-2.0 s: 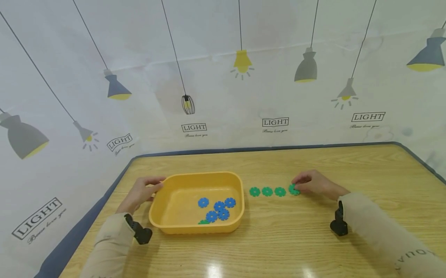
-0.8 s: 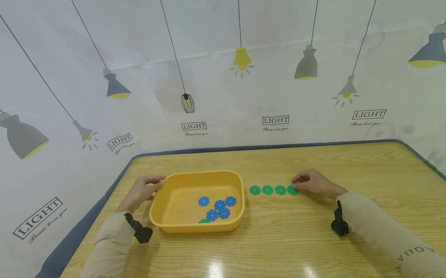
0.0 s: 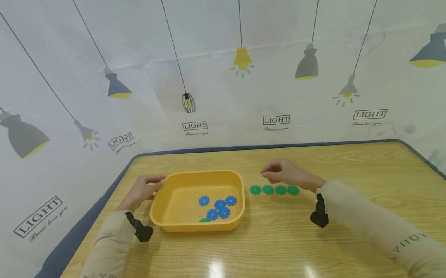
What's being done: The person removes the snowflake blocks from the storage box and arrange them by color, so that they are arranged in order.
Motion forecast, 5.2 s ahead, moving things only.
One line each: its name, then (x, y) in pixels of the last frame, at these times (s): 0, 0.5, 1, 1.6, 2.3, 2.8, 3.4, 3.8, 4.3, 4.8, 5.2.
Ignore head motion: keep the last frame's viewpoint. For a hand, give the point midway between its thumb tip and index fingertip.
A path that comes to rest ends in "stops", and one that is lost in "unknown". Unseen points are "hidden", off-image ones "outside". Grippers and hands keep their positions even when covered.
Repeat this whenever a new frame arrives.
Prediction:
green snowflake block: (205, 221) (205, 221) (205, 221) (204, 221) (203, 221) (201, 221) (205, 212) (229, 200) (269, 186) (296, 188) (306, 190)
right hand: (261, 173) (225, 190) (203, 207) (201, 215) (205, 218) (203, 216) (206, 204) (229, 192) (267, 180) (293, 180) (301, 182)

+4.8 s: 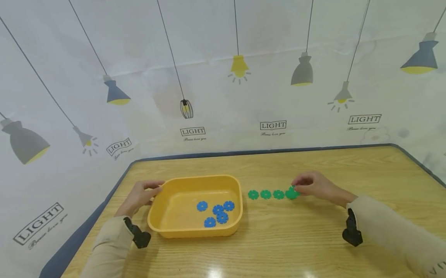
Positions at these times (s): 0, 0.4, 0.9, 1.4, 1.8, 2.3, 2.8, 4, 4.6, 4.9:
green snowflake block: (293, 192) (304, 193) stops
right hand: (291, 184) (298, 186) (298, 187) (298, 188) (299, 187) (298, 179) (265, 186) (200, 193) (198, 200) (200, 203)

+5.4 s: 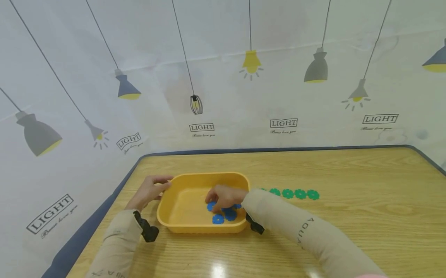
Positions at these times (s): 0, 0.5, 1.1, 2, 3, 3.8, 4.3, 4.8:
blue snowflake block: (213, 206) (214, 204) (216, 202) (259, 185) (264, 205) stops
right hand: (211, 204) (213, 203) (215, 197) (257, 180) (263, 198) (263, 199) (263, 186) (239, 188)

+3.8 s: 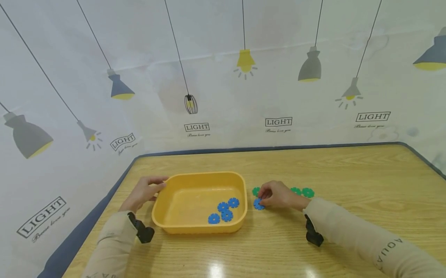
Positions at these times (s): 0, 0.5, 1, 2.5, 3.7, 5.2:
blue snowflake block: (214, 219) (214, 219) (214, 219) (213, 218) (209, 211) (273, 208)
right hand: (258, 198) (258, 185) (234, 187) (210, 215) (208, 205) (270, 200)

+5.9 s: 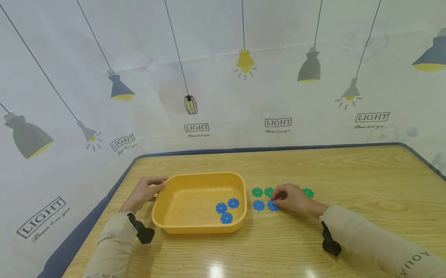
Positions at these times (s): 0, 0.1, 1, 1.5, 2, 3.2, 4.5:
blue snowflake block: (222, 208) (222, 208) (222, 208) (222, 208) (222, 208) (215, 210) (208, 207)
right hand: (270, 198) (270, 198) (269, 186) (233, 187) (211, 194) (215, 203) (209, 204)

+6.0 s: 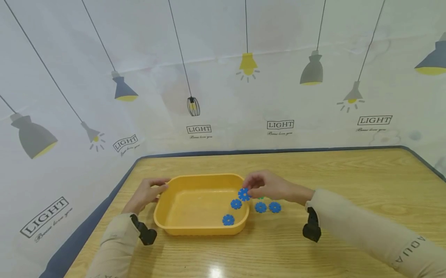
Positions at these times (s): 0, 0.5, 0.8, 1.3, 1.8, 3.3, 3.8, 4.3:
blue snowflake block: (245, 195) (282, 195) (287, 203) (288, 206) (289, 207) (288, 208) hidden hidden
right hand: (246, 189) (280, 189) (285, 196) (286, 199) (286, 200) (254, 180) (225, 190) (218, 194)

